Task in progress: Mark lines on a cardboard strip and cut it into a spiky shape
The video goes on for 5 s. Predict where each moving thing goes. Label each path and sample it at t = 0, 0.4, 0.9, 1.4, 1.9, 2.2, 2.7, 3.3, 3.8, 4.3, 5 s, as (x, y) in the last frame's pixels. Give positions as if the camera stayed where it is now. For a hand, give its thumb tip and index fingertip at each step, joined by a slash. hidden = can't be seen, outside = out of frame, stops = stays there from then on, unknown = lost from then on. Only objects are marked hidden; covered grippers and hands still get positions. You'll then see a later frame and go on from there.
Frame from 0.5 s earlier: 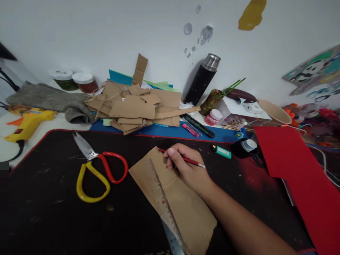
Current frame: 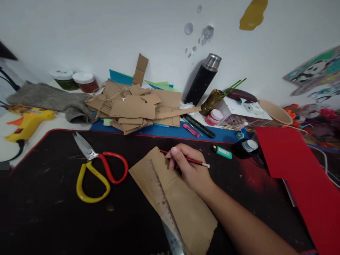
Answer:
brown cardboard strip: (175, 203) (175, 203) (174, 199) (170, 191) (171, 193) (171, 193) (171, 193) (173, 193) (175, 191) (111, 190) (95, 204)
clear plastic ruler: (166, 209) (166, 209) (174, 217) (168, 224) hidden hidden hidden hidden hidden hidden hidden
red pencil: (185, 159) (188, 158) (196, 162) (218, 161) (226, 149) (225, 149) (194, 156) (192, 156) (187, 153) (182, 160) (171, 148)
right hand: (171, 147)/(166, 160) (175, 145)/(168, 158) (177, 143)/(169, 156) (194, 136)/(180, 149) (208, 125)/(193, 137) (206, 127)/(192, 138) (180, 146)/(172, 144) (188, 150)/(173, 144) (186, 147)/(174, 143) (179, 150)/(167, 145) (176, 149)/(174, 143)

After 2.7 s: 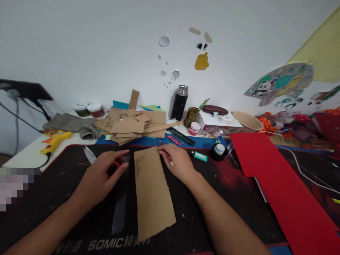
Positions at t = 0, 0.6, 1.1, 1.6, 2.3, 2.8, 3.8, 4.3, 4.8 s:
brown cardboard strip: (154, 191) (155, 190) (155, 188) (104, 174) (94, 179) (94, 179) (112, 195) (110, 197) (129, 161)
clear plastic ruler: (122, 194) (122, 194) (122, 194) (122, 194) (122, 194) (120, 190) (154, 176) stops
red pencil: (168, 157) (169, 159) (165, 156) (159, 161) (152, 153) (156, 157) hidden hidden hidden
left hand: (127, 163)/(130, 153) (150, 166)/(144, 150) (152, 159)/(143, 140) (117, 135)/(111, 129) (112, 142)/(109, 131) (109, 139)/(107, 129) (132, 158)/(134, 150) (129, 153)/(135, 152) (126, 173)/(126, 178)
right hand: (162, 152)/(156, 151) (171, 156)/(159, 151) (168, 153)/(159, 151) (162, 155)/(153, 152) (160, 155)/(160, 151) (113, 220)/(117, 201) (159, 143)/(155, 153) (152, 148)/(157, 162) (169, 137)/(168, 148)

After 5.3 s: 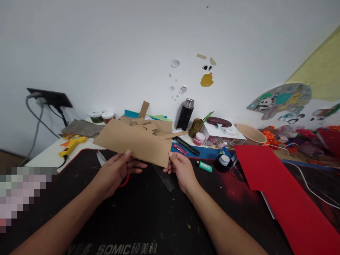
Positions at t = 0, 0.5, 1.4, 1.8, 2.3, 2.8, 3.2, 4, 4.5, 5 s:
brown cardboard strip: (135, 143) (144, 161) (149, 171) (150, 171) (149, 170) (149, 170) (148, 169) (102, 138) (102, 139) (107, 140)
scissors with red and yellow handles: (105, 163) (105, 163) (105, 163) (105, 163) (105, 163) (105, 163) (105, 163) (105, 163) (67, 190) (82, 192)
left hand: (135, 150)/(139, 154) (138, 153)/(139, 153) (148, 165)/(145, 166) (149, 166)/(145, 167) (150, 165)/(146, 166) (149, 164)/(146, 163) (148, 165)/(146, 162) (98, 134)/(99, 134) (97, 135)/(102, 137) (103, 137)/(107, 138)
right hand: (168, 150)/(168, 161) (169, 149)/(161, 159) (155, 162)/(158, 171) (158, 164)/(163, 174) (158, 164)/(162, 173) (156, 163)/(158, 171) (156, 164)/(157, 170) (155, 166)/(154, 176) (100, 196)/(111, 179) (113, 192)/(118, 179)

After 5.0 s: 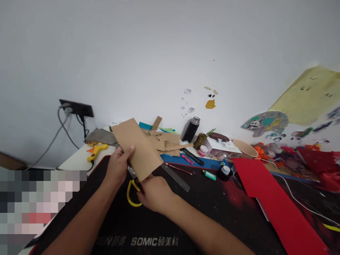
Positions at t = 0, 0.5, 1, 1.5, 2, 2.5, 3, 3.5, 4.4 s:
brown cardboard strip: (137, 148) (138, 150) (140, 152) (146, 158) (151, 163) (133, 149) (132, 147) stops
scissors with red and yellow handles: (135, 185) (147, 192) (163, 181) (166, 175) (170, 179) (168, 177) (171, 179) (167, 186) (166, 186)
left hand: (137, 146)/(134, 147) (139, 148)/(136, 147) (137, 149)/(137, 147) (147, 154)/(147, 154) (153, 156)/(150, 157) (130, 146)/(130, 144) (130, 147)/(129, 144) (131, 145)/(125, 146) (131, 147)/(130, 146)
right hand: (137, 194)/(138, 182) (151, 204)/(147, 193) (160, 186)/(160, 184) (166, 175)/(161, 174) (171, 174)/(158, 181) (175, 172)/(156, 174) (176, 171)/(161, 177) (176, 177)/(152, 184) (166, 176)/(151, 188)

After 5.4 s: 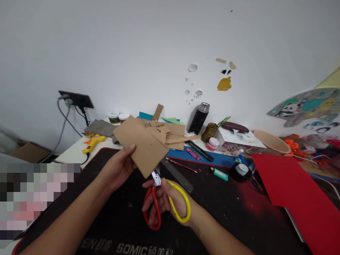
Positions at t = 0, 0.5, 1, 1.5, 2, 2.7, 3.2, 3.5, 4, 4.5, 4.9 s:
brown cardboard strip: (140, 145) (110, 132) (122, 137) (123, 135) (116, 132) stops
scissors with red and yellow handles: (160, 188) (159, 190) (158, 192) (157, 195) stops
left hand: (136, 147)/(141, 143) (114, 135)/(113, 137) (127, 138)/(123, 144) (128, 140)/(123, 148) (123, 139)/(119, 150) (123, 140)/(120, 151) (123, 140)/(119, 151) (122, 140)/(117, 150) (123, 140)/(117, 151) stops
right hand: (162, 176)/(141, 187) (154, 185)/(143, 191) (147, 192)/(143, 195) (141, 199)/(141, 199) (139, 203)/(139, 201) stops

